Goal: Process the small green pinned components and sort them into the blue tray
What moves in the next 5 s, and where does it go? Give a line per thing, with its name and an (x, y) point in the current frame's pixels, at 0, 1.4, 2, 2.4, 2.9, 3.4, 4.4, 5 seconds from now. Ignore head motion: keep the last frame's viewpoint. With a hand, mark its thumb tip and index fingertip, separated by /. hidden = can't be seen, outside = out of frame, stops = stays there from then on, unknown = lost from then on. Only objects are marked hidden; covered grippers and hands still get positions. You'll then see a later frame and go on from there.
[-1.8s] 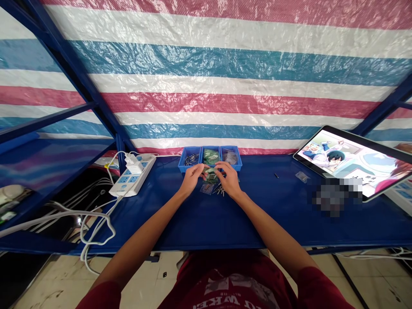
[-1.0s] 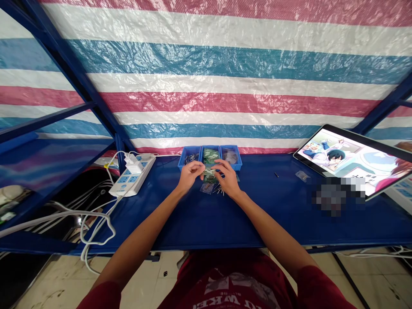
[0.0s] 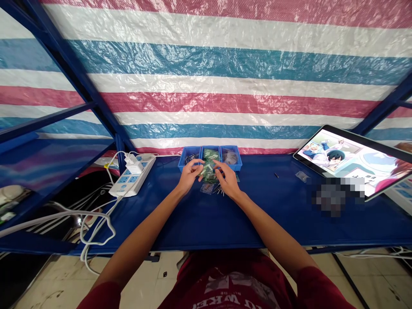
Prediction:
left hand: (205, 166)/(204, 164) (208, 170)/(206, 165) (211, 173)/(208, 175) (207, 169)/(205, 161) (208, 168)/(207, 168) (208, 171)/(211, 170) (209, 170)/(208, 171) (207, 170)/(209, 167)

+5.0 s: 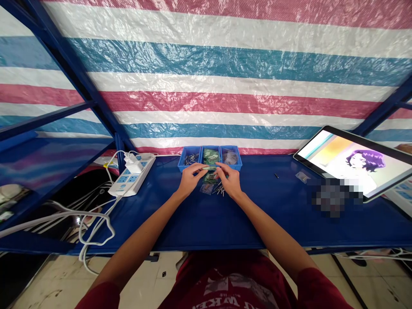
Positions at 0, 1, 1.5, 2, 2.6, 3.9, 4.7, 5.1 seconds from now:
small green circuit board: (210, 169) (215, 159) (213, 158) (213, 157) hidden hidden hidden hidden
left hand: (207, 170)/(209, 168) (214, 157)/(215, 156) (215, 160)/(215, 153) (214, 158)/(215, 152) (217, 180)/(215, 178) (208, 176)/(208, 179) (208, 169)/(207, 172) (207, 167)/(205, 177)
right hand: (218, 168)/(214, 164) (224, 165)/(219, 165) (225, 165)/(219, 165) (225, 165)/(219, 165) (223, 174)/(224, 175) (215, 174)/(213, 175) stops

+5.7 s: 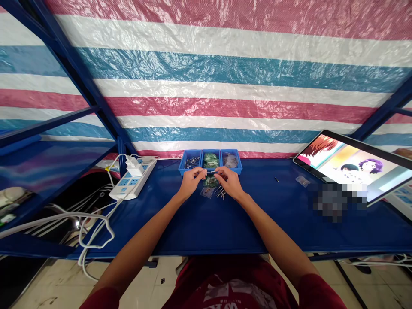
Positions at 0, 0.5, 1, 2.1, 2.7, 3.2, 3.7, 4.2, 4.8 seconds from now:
thin metal pin: (210, 173) (212, 171) (208, 172) (210, 174) (210, 172) (209, 172) (212, 175) (210, 175) (199, 163)
left hand: (207, 170)/(206, 177) (209, 173)/(209, 172) (208, 171)/(209, 173) (209, 172)/(209, 168) (208, 172)/(207, 173) (207, 171)/(209, 170) (210, 174)/(212, 166) (209, 173)/(211, 169) (197, 162)/(197, 172)

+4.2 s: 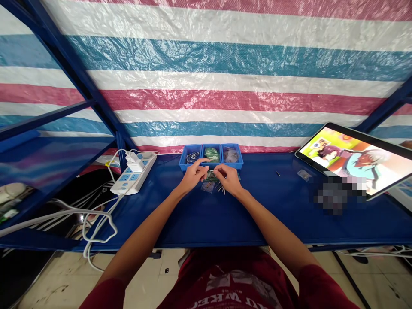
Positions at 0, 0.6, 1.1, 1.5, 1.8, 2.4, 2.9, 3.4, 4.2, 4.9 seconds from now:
thin metal pin: (210, 170) (199, 157) (190, 160) hidden hidden hidden hidden hidden hidden hidden
left hand: (210, 168)/(211, 164) (197, 157)/(197, 167) (188, 152)/(190, 160) (208, 170)/(209, 165) (208, 189)/(210, 174) (208, 186)/(207, 177) (209, 184)/(208, 178) (212, 188)/(206, 185) (212, 187)/(208, 188) (206, 168)/(206, 170)
right hand: (214, 170)/(213, 173) (220, 165)/(217, 171) (219, 165)/(217, 171) (218, 171)/(218, 168) (221, 195)/(220, 172) (212, 188)/(213, 174) (211, 185)/(211, 171) (220, 181)/(219, 173) (222, 185)/(222, 181) (219, 170)/(216, 167)

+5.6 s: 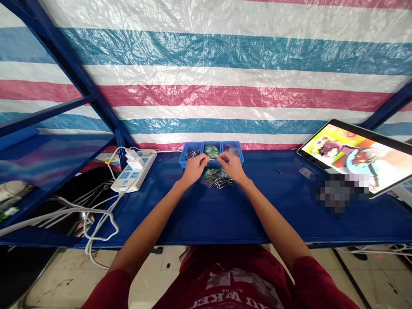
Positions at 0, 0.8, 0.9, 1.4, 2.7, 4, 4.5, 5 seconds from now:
thin metal pin: (213, 159) (214, 165) stops
left hand: (208, 158)/(209, 163) (210, 167)/(211, 167) (210, 166)/(210, 167) (210, 166)/(210, 165) (211, 166)/(210, 158) (206, 160)/(206, 169) (210, 163)/(211, 166) (210, 167)/(213, 163)
right hand: (218, 159)/(218, 161) (218, 163)/(218, 169) (218, 163)/(217, 169) (216, 165)/(214, 168) (213, 169)/(211, 170) (215, 166)/(213, 169) stops

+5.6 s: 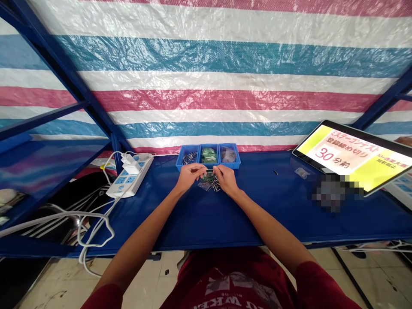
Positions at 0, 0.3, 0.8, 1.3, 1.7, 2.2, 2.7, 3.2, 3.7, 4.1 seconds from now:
thin metal pin: (209, 170) (206, 169) (204, 164) (207, 167) (191, 160) hidden hidden hidden hidden hidden
small green circuit board: (209, 177) (209, 177) (209, 177) (209, 177) (209, 177) (209, 177) (209, 177) (208, 176) (205, 170) (208, 168)
left hand: (207, 168)/(206, 170) (204, 164)/(203, 170) (206, 166)/(206, 165) (203, 165)/(206, 162) (197, 158)/(197, 153) (207, 181)/(209, 177) (207, 179)/(207, 181) (204, 174)/(204, 177) (200, 166)/(202, 167) (207, 169)/(205, 168)
right hand: (213, 167)/(212, 175) (211, 170)/(210, 173) (212, 168)/(210, 170) (213, 168)/(210, 167) (218, 165)/(214, 167) (217, 166)/(213, 168) (216, 167)/(212, 169) (216, 167)/(212, 170) (209, 172)/(209, 165) (212, 168)/(215, 174)

